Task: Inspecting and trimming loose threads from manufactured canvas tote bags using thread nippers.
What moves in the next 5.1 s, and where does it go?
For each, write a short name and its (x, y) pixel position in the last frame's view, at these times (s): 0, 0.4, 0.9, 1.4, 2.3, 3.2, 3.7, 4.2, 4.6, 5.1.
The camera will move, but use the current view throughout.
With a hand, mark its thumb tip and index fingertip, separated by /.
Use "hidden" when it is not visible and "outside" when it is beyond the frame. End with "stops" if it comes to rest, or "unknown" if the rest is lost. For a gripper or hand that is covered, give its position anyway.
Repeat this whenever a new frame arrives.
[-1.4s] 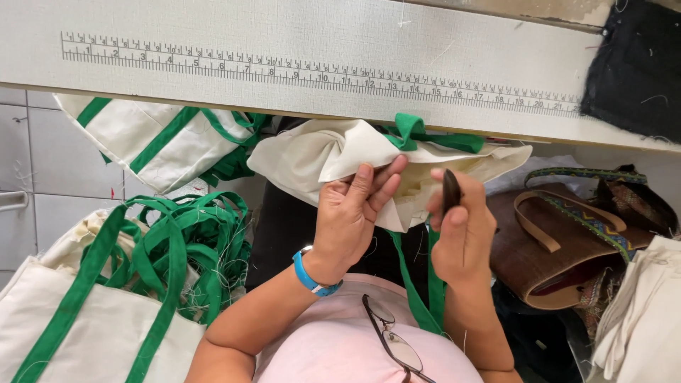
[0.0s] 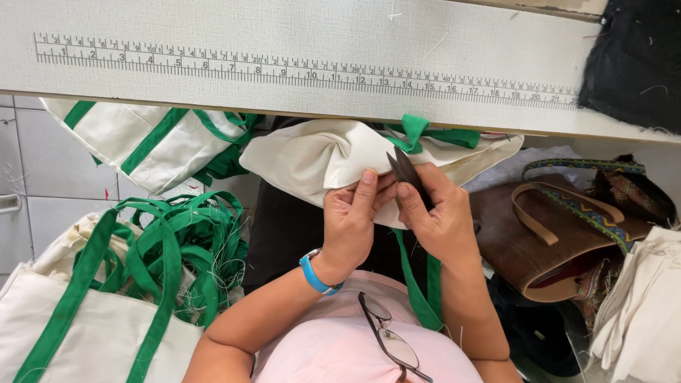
dark thread nippers: (412, 179) (414, 184) (412, 180) (416, 185) (414, 184) (419, 194) (473, 213) (425, 193) (414, 188) (448, 178)
left hand: (366, 169)/(389, 163) (366, 162)/(389, 157) (367, 161)/(389, 151) (363, 163)/(385, 157) (365, 167)/(384, 157) (361, 169)/(387, 169) (359, 161)/(378, 164) (362, 170)/(379, 173) (360, 175)/(378, 183) (359, 172)/(378, 176)
right hand: (398, 181)/(401, 196) (405, 193)/(410, 189) (402, 186)/(411, 185) (405, 192)/(412, 189) (404, 191)/(410, 184) (414, 203)/(403, 200) (472, 215)/(443, 205) (415, 197)/(420, 189) (406, 195)/(406, 187) (435, 180)/(422, 175)

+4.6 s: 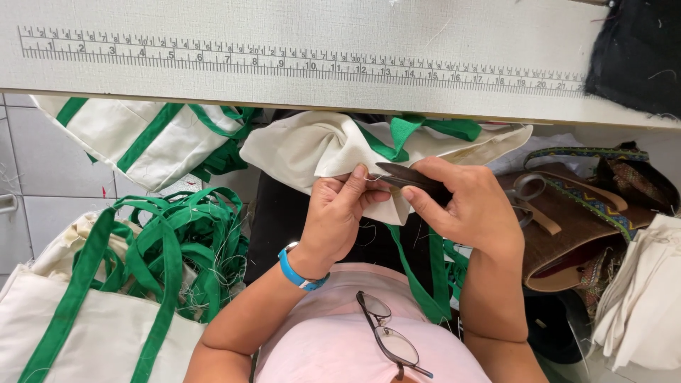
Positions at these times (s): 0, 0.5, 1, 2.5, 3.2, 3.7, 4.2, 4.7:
cream canvas tote bag with green handles: (369, 151) (367, 151) (369, 149) (372, 151) (371, 151) (386, 153) (388, 154) (394, 162)
dark thread nippers: (417, 181) (453, 170) (423, 183) (417, 183) (412, 179) (433, 208) (443, 210) outside
left hand: (361, 168)/(380, 176) (361, 165)/(380, 169) (363, 160)/(383, 157) (364, 164)/(381, 155) (368, 167)/(380, 156) (395, 175)/(414, 170) (390, 172)/(407, 178) (363, 172)/(363, 180)
right hand: (408, 188)/(409, 179) (438, 172)/(425, 167) (411, 189)/(419, 180) (407, 191)/(415, 180) (403, 185)/(400, 191) (447, 210)/(421, 197) (438, 219)/(430, 206) (671, 98)/(666, 82)

